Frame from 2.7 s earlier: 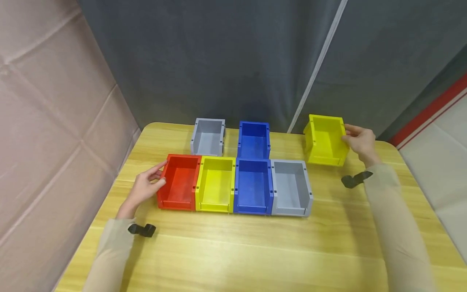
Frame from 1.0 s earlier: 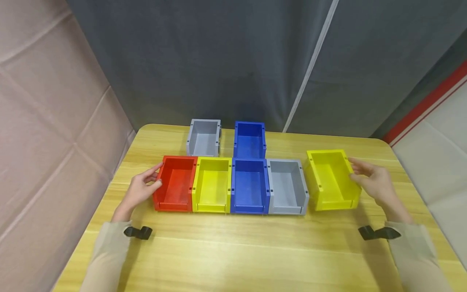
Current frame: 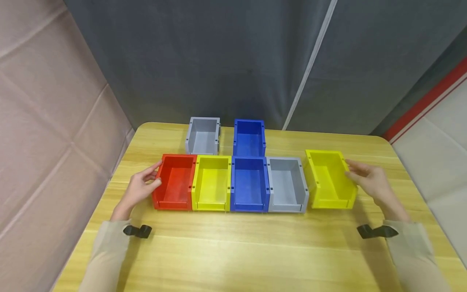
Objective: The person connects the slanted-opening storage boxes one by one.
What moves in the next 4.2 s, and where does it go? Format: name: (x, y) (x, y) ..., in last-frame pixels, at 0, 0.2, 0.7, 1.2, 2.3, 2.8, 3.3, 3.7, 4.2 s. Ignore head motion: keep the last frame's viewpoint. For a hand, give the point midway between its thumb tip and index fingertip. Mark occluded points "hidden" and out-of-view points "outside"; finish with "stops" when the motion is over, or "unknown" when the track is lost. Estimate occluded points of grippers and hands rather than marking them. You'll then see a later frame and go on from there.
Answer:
yellow storage box: (331, 179) (330, 179) (329, 179) (329, 180) (322, 183) (322, 185) (321, 188) stops
right hand: (349, 166) (349, 166) (321, 169) (312, 171) (307, 178) (307, 177) (305, 154) (290, 143) (270, 133)

